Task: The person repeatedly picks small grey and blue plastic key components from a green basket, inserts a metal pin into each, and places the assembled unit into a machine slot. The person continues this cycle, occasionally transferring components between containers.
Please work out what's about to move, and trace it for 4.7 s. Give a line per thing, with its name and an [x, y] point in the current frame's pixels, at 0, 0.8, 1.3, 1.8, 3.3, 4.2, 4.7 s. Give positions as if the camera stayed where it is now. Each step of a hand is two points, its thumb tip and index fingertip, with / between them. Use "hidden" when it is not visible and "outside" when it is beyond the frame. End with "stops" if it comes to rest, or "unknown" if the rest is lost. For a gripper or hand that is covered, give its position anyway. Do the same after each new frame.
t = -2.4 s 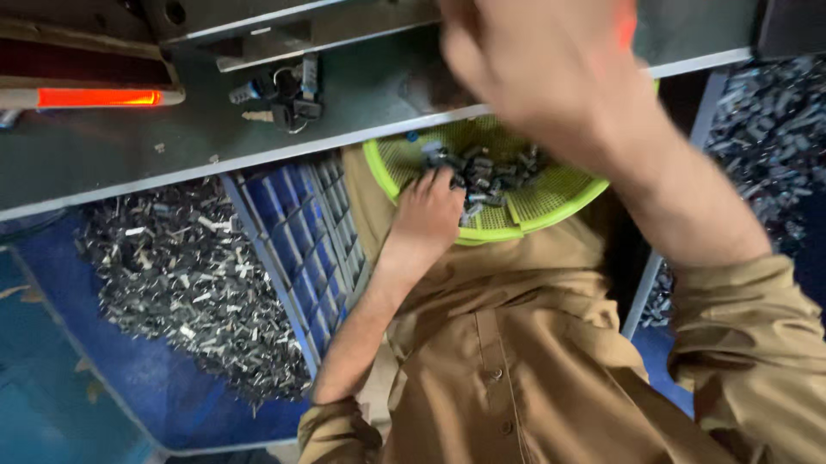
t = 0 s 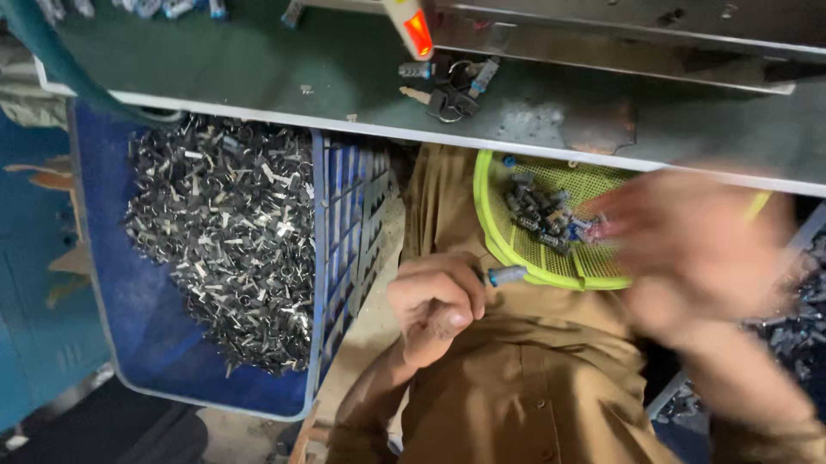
grey and blue lock cylinder: [506, 275] [588, 236] hidden hidden hidden hidden hidden
grey and blue lock cylinder: hidden hidden hidden [541, 237] [606, 269] [655, 245] hidden
black-headed key with lock cylinder: hidden hidden hidden hidden [555, 291] [522, 265] [524, 263]
left hand: [471, 310]/[473, 308] [337, 328]/[349, 318] [534, 243]/[535, 232] [520, 249]/[535, 235] [589, 284]/[579, 287] [530, 262]/[557, 242] [538, 270]/[548, 264]
right hand: [593, 232]/[615, 196] [589, 228]/[620, 221] unknown

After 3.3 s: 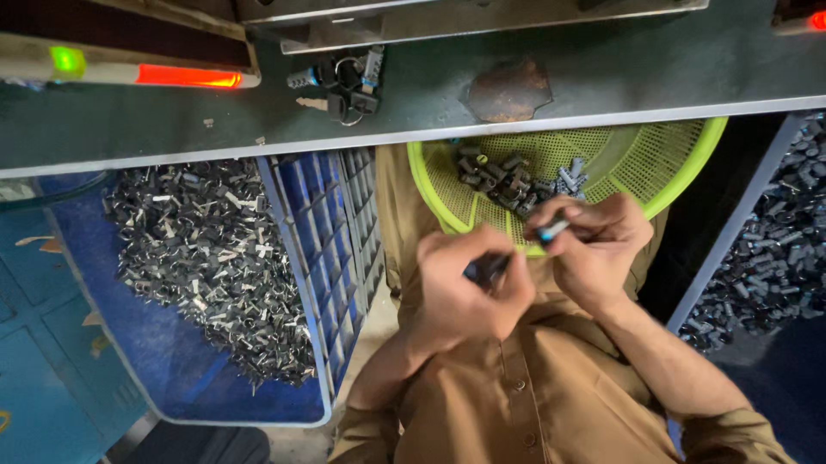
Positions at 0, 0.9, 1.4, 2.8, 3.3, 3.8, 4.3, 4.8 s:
grey and blue lock cylinder: [551, 231] [600, 194] hidden hidden hidden hidden hidden hidden
black-headed key with lock cylinder: [487, 268] [466, 244] [476, 238] hidden hidden hidden hidden hidden
left hand: [519, 255]/[508, 259] [476, 238]/[497, 213] [493, 242]/[501, 234] outside outside outside [427, 337]/[433, 319] [517, 229]/[511, 229]
right hand: [552, 228]/[583, 214] [612, 198]/[618, 181] outside [599, 72]/[632, 74] unknown

